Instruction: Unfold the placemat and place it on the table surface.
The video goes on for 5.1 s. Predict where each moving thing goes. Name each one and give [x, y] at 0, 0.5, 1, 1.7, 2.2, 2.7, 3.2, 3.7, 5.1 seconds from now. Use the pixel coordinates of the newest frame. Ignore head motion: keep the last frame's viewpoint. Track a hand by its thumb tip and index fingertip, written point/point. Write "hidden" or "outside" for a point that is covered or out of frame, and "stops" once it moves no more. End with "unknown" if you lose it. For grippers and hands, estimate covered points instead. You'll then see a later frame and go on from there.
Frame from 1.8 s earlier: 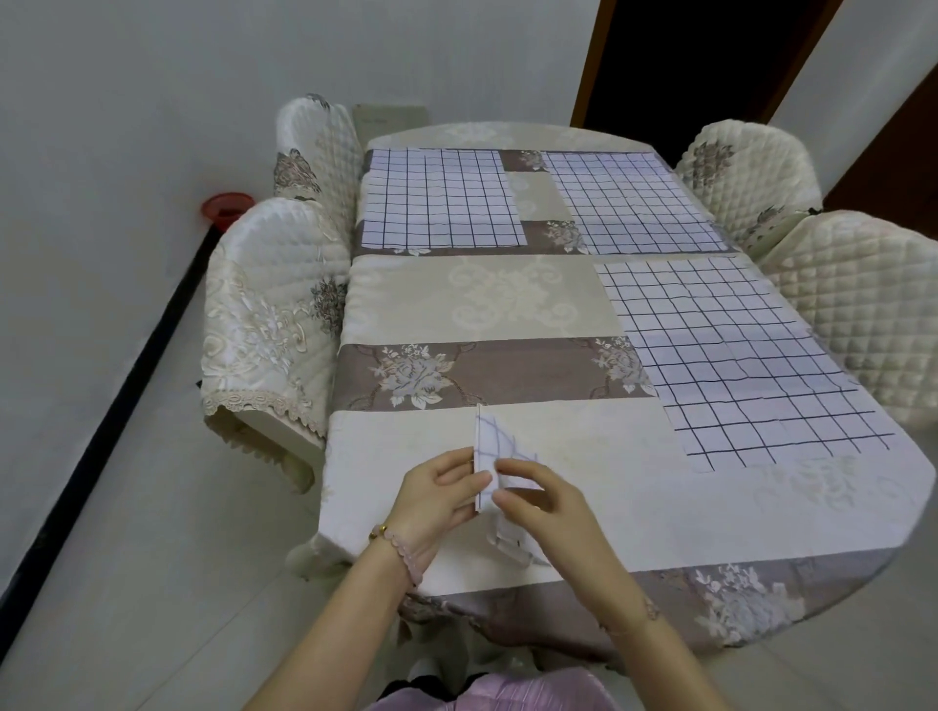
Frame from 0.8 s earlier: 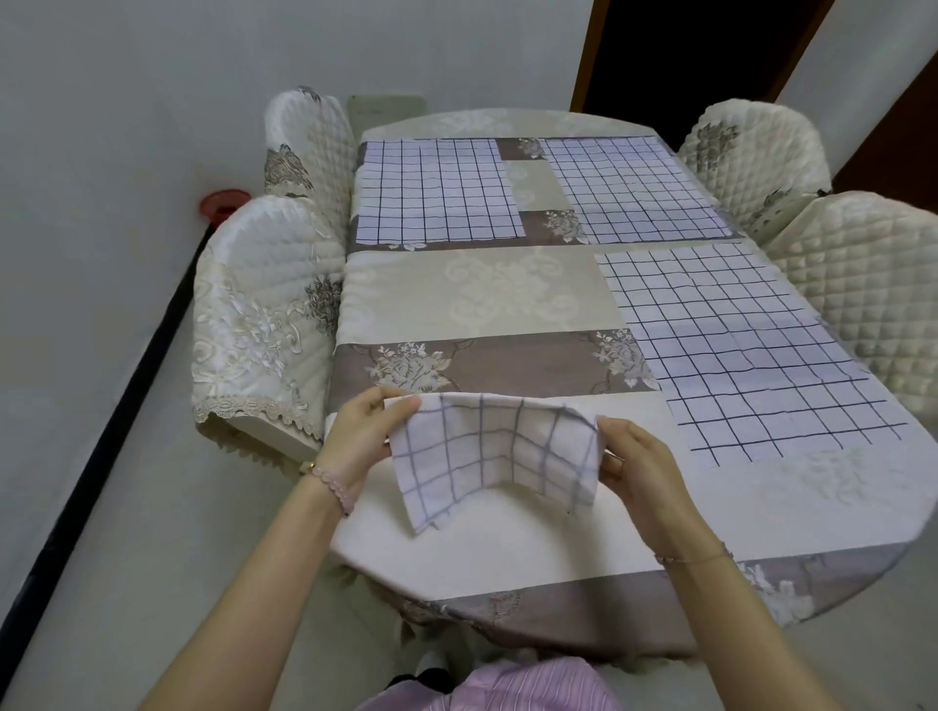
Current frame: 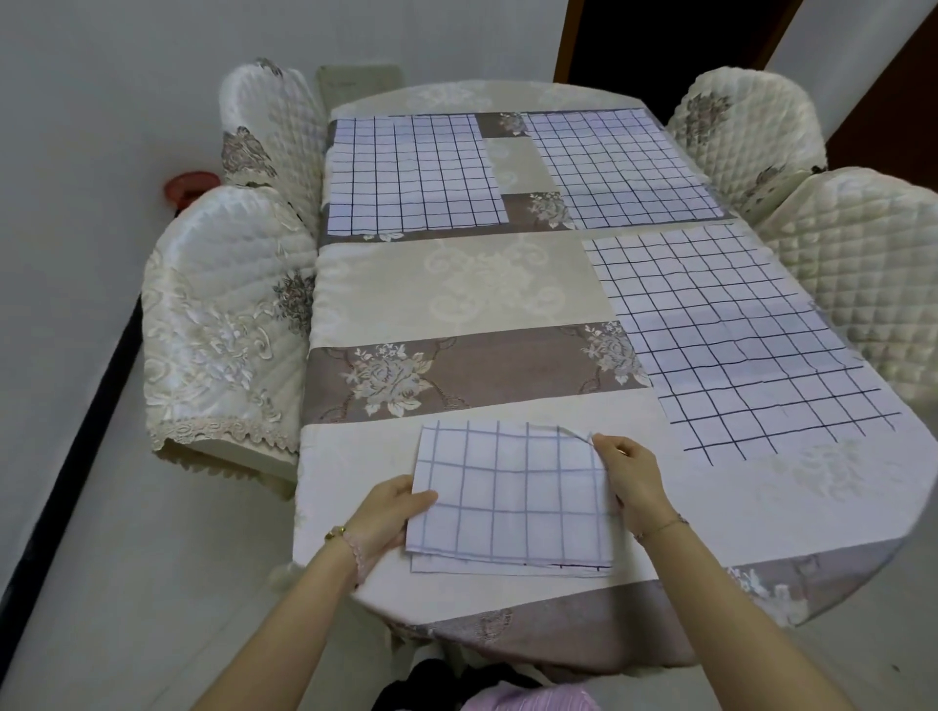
white grid-pattern placemat: [511, 497] [508, 489] [505, 525] [491, 501] [491, 511] [490, 524] [495, 540] [495, 457] outside
left hand: [434, 498]/[440, 494] [454, 488]/[456, 473] [468, 491]/[468, 457] [368, 388]/[371, 378] [477, 516]/[469, 526] [608, 592]/[595, 502] [531, 499]/[548, 501] [356, 334]/[364, 334] outside
right hand: [594, 435]/[587, 446] [468, 510]/[471, 467] [502, 470]/[492, 468] [612, 425]/[604, 443] [621, 517]/[613, 521] [617, 535]/[621, 567] [610, 488]/[598, 516] [678, 440]/[658, 444] outside

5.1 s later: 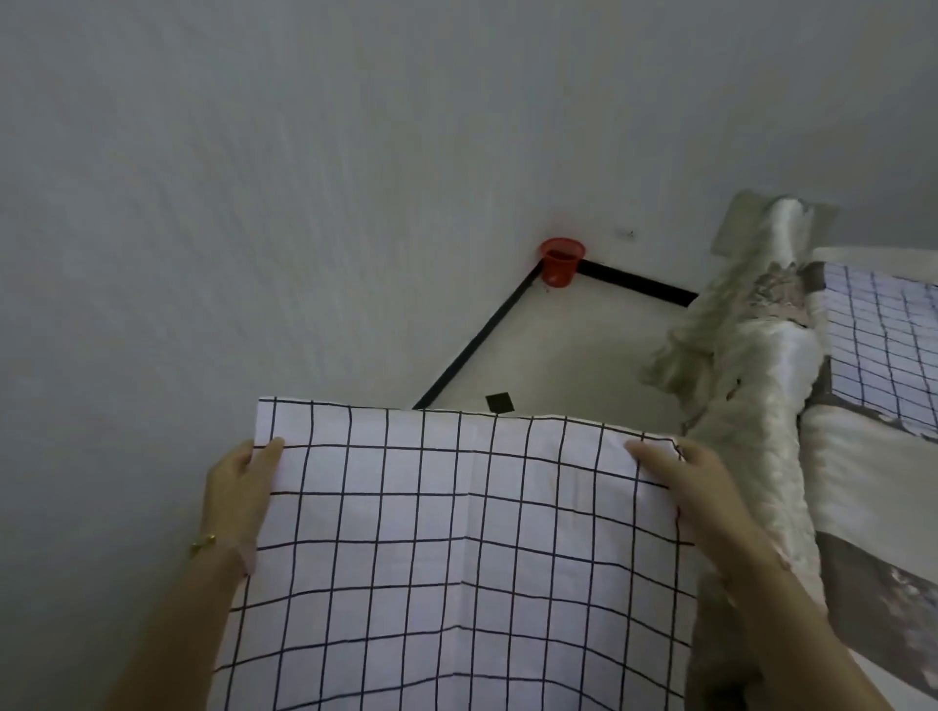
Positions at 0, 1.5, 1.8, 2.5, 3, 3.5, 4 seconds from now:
white grid-pattern placemat: [462, 572] [884, 420] [917, 502] outside outside outside outside
left hand: [281, 437]/[290, 455] outside outside outside outside outside outside
right hand: [626, 441]/[627, 461] outside outside outside outside outside outside

